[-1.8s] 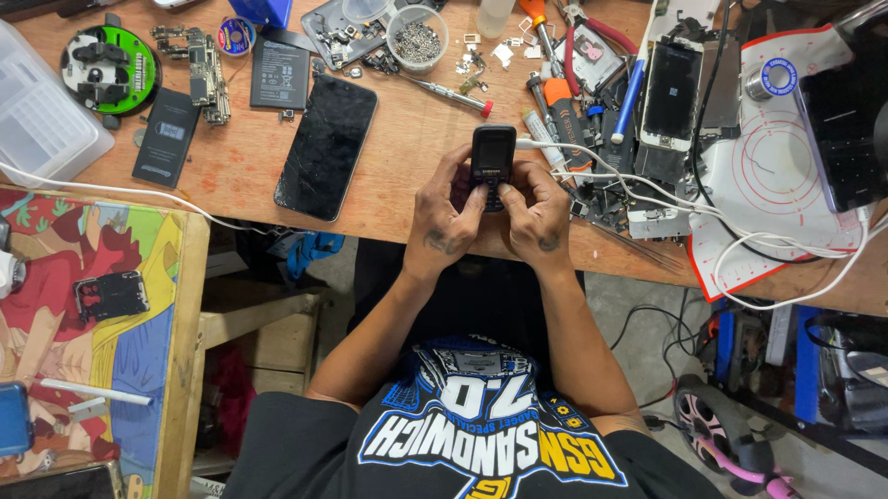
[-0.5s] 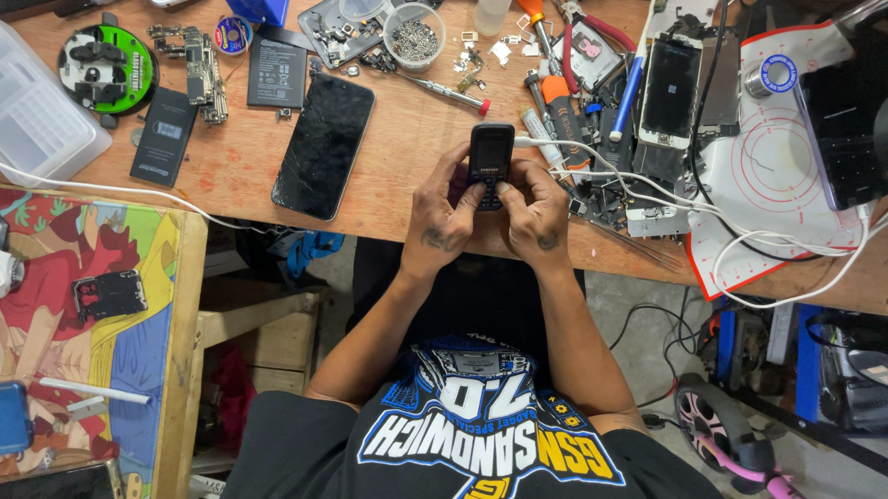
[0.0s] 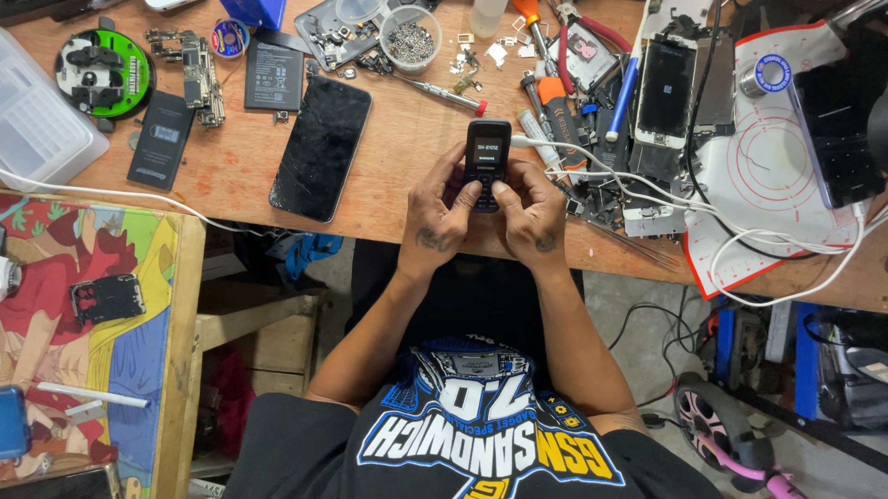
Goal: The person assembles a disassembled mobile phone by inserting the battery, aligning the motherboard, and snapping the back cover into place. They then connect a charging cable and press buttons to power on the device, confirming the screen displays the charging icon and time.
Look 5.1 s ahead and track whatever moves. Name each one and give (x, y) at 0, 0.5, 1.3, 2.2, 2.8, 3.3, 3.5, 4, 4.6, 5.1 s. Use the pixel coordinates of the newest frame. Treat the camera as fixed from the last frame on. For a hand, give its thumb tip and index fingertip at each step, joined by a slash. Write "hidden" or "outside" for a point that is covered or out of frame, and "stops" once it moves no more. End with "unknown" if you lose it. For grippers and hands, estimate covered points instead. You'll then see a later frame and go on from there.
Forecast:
black Samsung keypad phone: (486, 166) (491, 166) (492, 162) (492, 163) (491, 162) (491, 161) (491, 164) (482, 171) (502, 197) (502, 201)
left hand: (480, 184)/(473, 139) (477, 188)/(473, 139) (477, 194)/(477, 145) (478, 192)/(476, 145) (480, 189)/(475, 144) (476, 188)/(473, 144) (479, 184)/(476, 145) (467, 150)/(485, 142) (501, 171)/(506, 172) (500, 178)/(506, 175)
right hand: (498, 185)/(496, 169) (502, 184)/(503, 161) (492, 189)/(493, 168) (491, 191)/(491, 172) (491, 190)/(494, 162) (488, 191)/(496, 155) (487, 189)/(493, 163) (486, 194)/(491, 171) (520, 183)/(518, 167) (518, 186)/(517, 174)

